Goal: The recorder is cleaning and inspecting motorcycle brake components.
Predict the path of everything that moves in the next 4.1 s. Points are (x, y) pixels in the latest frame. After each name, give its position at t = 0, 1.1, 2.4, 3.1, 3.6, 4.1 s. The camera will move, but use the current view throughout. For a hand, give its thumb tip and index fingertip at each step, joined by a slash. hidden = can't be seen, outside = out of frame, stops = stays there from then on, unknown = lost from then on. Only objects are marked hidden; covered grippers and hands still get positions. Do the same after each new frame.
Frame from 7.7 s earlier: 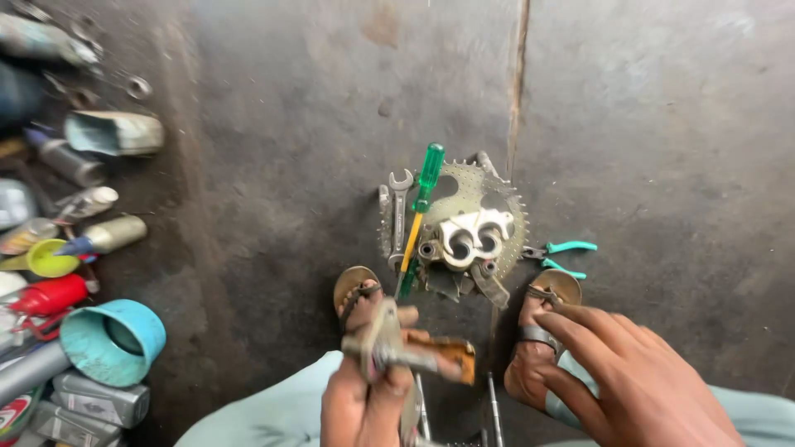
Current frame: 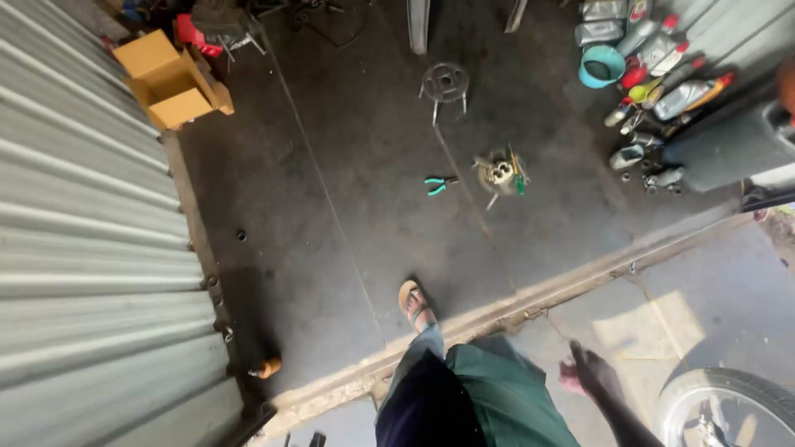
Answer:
metal caliper bracket with pins: hidden hidden outside (579, 59) (570, 90) (547, 81)
pink cleaning rag: (570, 376) (515, 155) (534, 31) (509, 87) (537, 95) (528, 101)
rusty orange brake pad: hidden hidden outside (569, 66) (558, 91) (535, 90)
right hand: (569, 339)/(572, 359) (513, 152)/(526, 152) (538, 23)/(529, 36) (506, 91)/(513, 101) (542, 97)/(542, 100) (531, 96)/(530, 100)

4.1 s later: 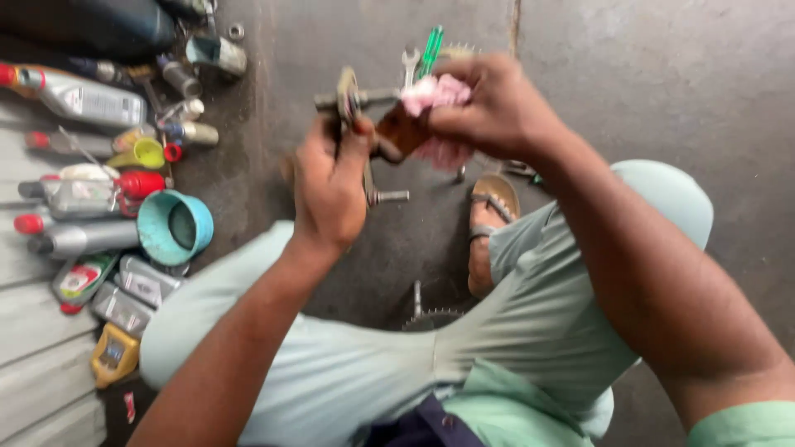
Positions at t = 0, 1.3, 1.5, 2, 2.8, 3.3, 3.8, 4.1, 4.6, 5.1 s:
metal caliper bracket with pins: (355, 130) (333, 135) (354, 144) (363, 151) (344, 168) (323, 158) (340, 145) (324, 142) (354, 103) (339, 127)
pink cleaning rag: (437, 112) (335, 110) (403, 74) (382, 109) (405, 96) (328, 101) (379, 71) (363, 114) (394, 128) (382, 144)
left hand: (365, 124)/(373, 123) (320, 104)/(356, 102) (326, 109)/(374, 102) (329, 113)/(380, 108) (339, 140)/(394, 112) (300, 115)/(359, 94) (332, 114)/(377, 100) (334, 114)/(384, 128) (258, 107)/(315, 76) (259, 102)/(318, 90)
right hand: (424, 119)/(422, 117) (354, 127)/(333, 92) (405, 97)/(394, 71) (398, 114)/(395, 91) (399, 73)/(409, 74) (350, 161)/(322, 127) (381, 81)/(373, 57) (367, 155)/(356, 109) (386, 110)/(372, 98) (382, 124)/(372, 114)

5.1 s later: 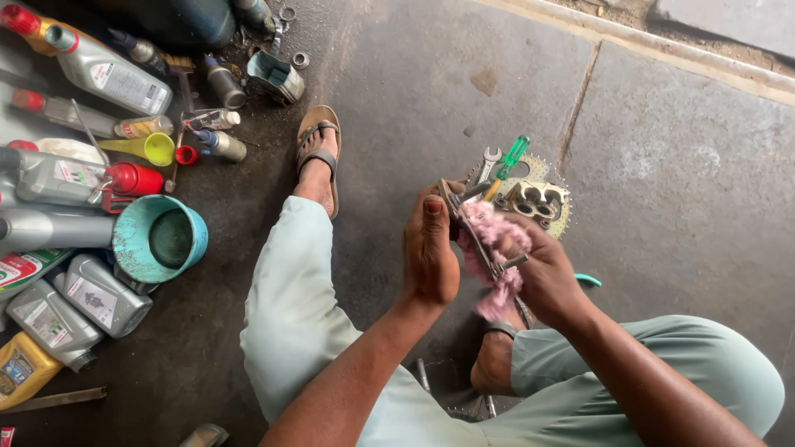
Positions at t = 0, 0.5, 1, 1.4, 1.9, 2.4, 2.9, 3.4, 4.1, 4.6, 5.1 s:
metal caliper bracket with pins: (470, 231) (467, 243) (487, 250) (485, 245) (496, 237) (476, 233) (417, 202) (434, 211) (462, 225) (414, 225) (412, 218)
pink cleaning rag: (494, 252) (499, 218) (512, 218) (508, 212) (520, 213) (503, 221) (602, 185) (506, 220) (467, 280) (482, 217) (452, 264)
left hand: (429, 201)/(465, 193) (468, 209)/(463, 216) (501, 235)/(484, 232) (472, 221)/(468, 217) (508, 241)/(489, 205) (482, 234)/(470, 212) (396, 173)/(415, 187) (484, 228)/(477, 228) (421, 216)/(451, 203) (361, 185)/(428, 193) (370, 194)/(423, 199)
right hand: (503, 236)/(488, 218) (511, 260)/(513, 215) (523, 227)/(517, 205) (522, 241)/(518, 227) (536, 205)/(516, 193) (487, 255)/(495, 244) (603, 182)/(591, 164) (509, 221)/(495, 207) (462, 264)/(456, 261) (502, 236)/(501, 212) (448, 287)/(459, 268)

